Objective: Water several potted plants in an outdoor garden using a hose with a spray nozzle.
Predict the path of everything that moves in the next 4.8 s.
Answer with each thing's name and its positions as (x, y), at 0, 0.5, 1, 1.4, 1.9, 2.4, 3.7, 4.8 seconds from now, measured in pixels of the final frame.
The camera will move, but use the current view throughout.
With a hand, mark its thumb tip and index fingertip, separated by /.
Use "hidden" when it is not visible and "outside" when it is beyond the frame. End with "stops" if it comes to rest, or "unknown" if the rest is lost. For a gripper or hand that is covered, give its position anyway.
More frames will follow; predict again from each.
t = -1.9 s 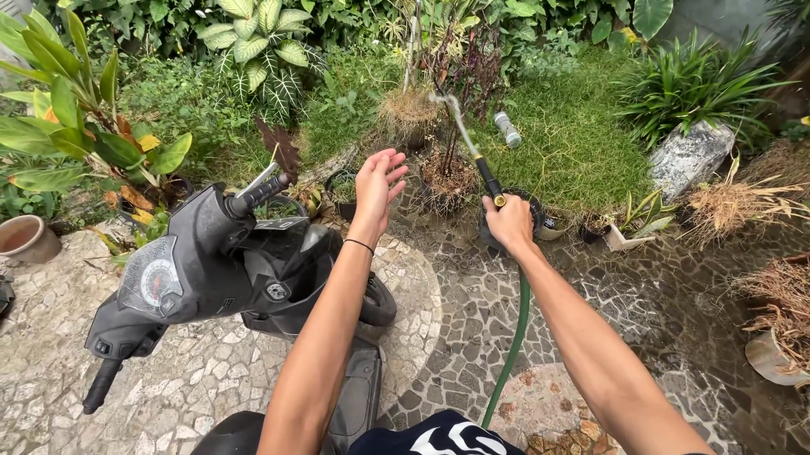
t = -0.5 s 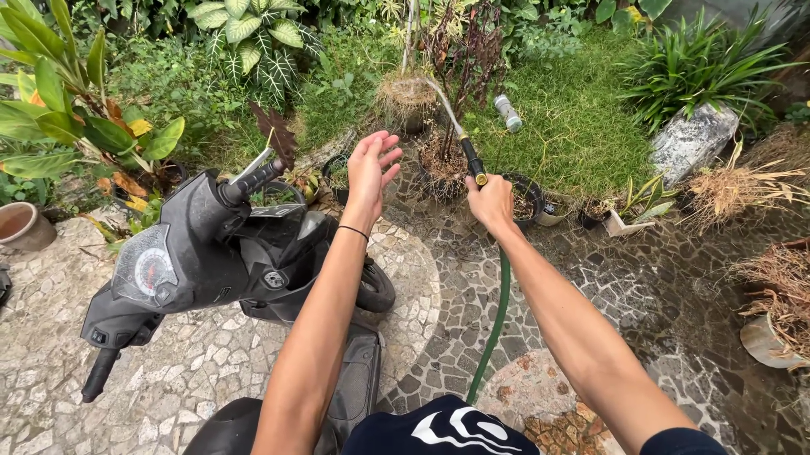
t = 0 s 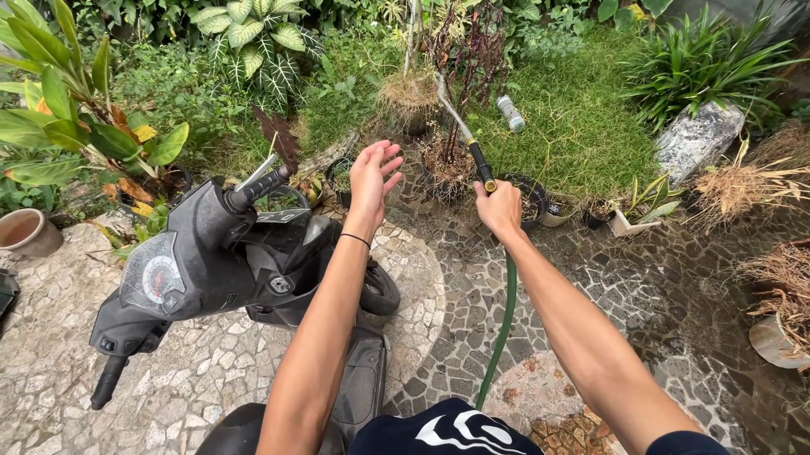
green garden hose with black spray nozzle: (486, 176) (474, 196) (483, 180) (474, 192) (447, 182) (436, 118) (430, 136) (430, 143)
left hand: (377, 149)/(388, 142) (372, 167)/(383, 161) (398, 173)/(402, 168) (411, 184)/(408, 179) (406, 200)/(398, 196) (408, 144)/(398, 144) (407, 147)/(392, 149) (418, 147)/(403, 147)
right hand: (476, 184)/(485, 200) (463, 201)/(470, 210) (469, 188)/(473, 196) (463, 195)/(472, 207) (440, 187)/(447, 192) (438, 127)/(444, 131) (429, 146)/(442, 155) (430, 152)/(443, 159)

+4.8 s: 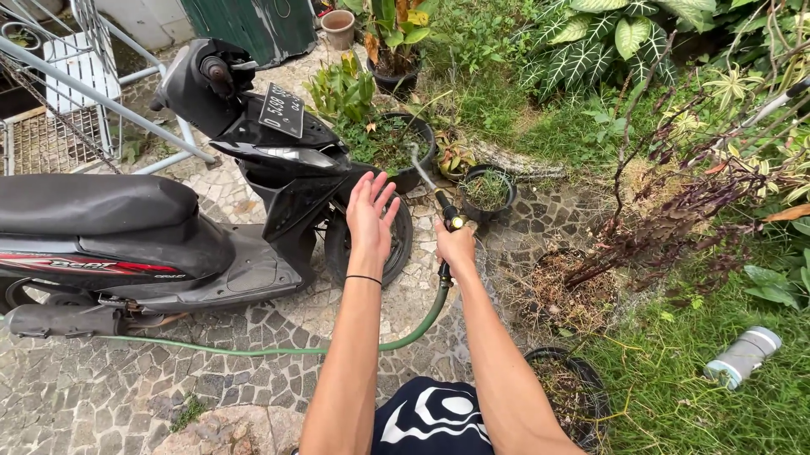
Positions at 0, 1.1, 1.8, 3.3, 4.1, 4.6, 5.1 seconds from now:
green garden hose with black spray nozzle: (451, 216) (448, 216) (451, 237) (473, 210) (500, 210) (489, 189) (475, 166)
left hand: (363, 183)/(370, 172) (354, 192)/(364, 180) (449, 170)/(447, 183) (435, 139)/(447, 141) (420, 133)/(431, 129) (418, 123)/(430, 119) (393, 106)/(406, 100)
right hand: (437, 220)/(441, 239) (432, 220)/(435, 240) (441, 232)/(444, 253) (461, 209)/(465, 225) (488, 208)/(481, 221) (478, 187)/(475, 202) (461, 163)/(459, 180)

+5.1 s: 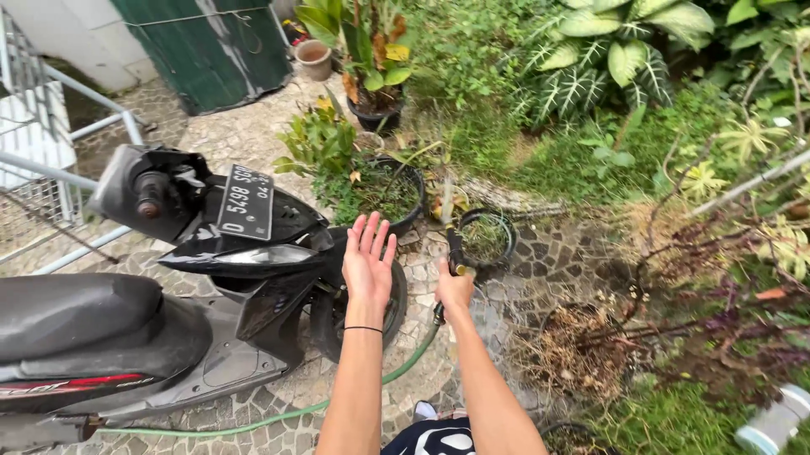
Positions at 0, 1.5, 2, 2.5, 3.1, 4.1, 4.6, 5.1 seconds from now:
green garden hose with black spray nozzle: (457, 260) (397, 252) stops
left hand: (347, 231)/(364, 215) (299, 243)/(316, 223) (292, 246)/(309, 225) (294, 250)/(310, 229) (289, 250)/(305, 228) (286, 247)/(303, 226) (284, 247)/(301, 225) (285, 241)/(302, 219)
right hand: (441, 259)/(441, 279) (383, 258)/(391, 278) stops

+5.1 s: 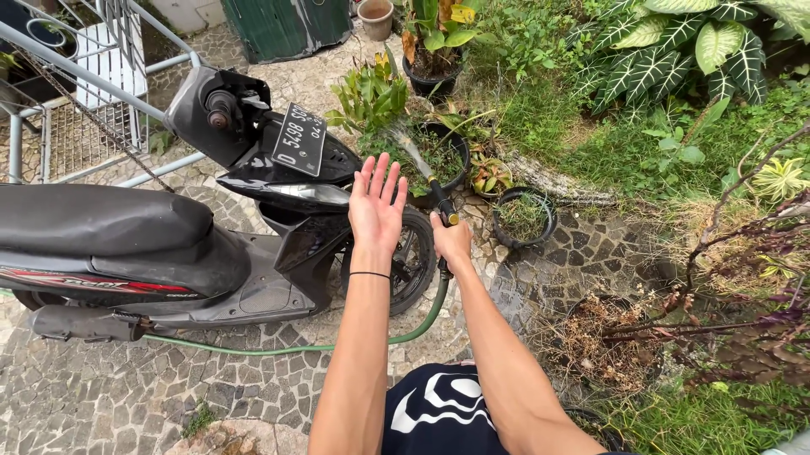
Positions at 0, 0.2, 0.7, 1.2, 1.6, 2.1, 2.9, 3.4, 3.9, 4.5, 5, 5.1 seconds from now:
green garden hose with black spray nozzle: (447, 210) (445, 209) (444, 207) (443, 206) (442, 204) (453, 203) (460, 203) (461, 201) (457, 214) (455, 220) (469, 221) (471, 220)
right hand: (432, 213)/(437, 236) (432, 213)/(437, 236) (430, 211)/(435, 235) (428, 210)/(434, 233) (429, 209)/(434, 230) (437, 207)/(440, 227) (445, 204)/(448, 223) (446, 203)/(448, 225) (443, 216)/(447, 237) (443, 225)/(447, 246) (454, 225)/(456, 245) (457, 224)/(459, 245)

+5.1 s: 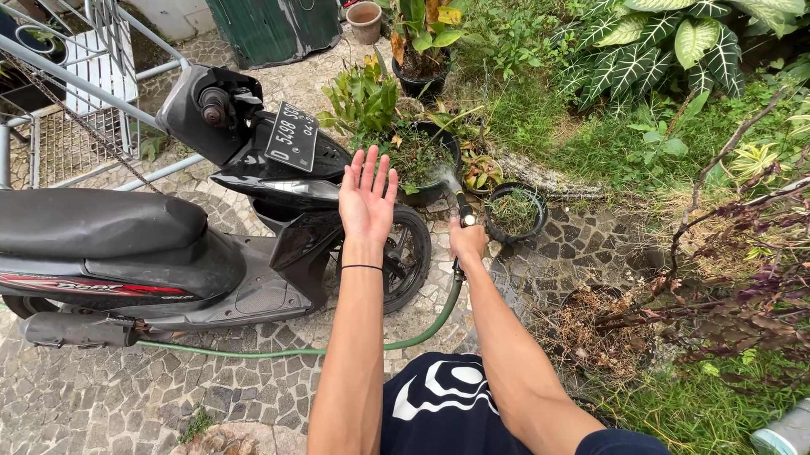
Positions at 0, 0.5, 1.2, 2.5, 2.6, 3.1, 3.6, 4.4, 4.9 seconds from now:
green garden hose with black spray nozzle: (466, 214) (462, 216) (459, 211) (449, 212) (449, 214) (456, 217) stops
right hand: (452, 218)/(455, 238) (448, 220)/(450, 240) (446, 216)/(449, 238) (436, 216)/(443, 232) (435, 220)/(442, 234) (442, 222)/(446, 241) stops

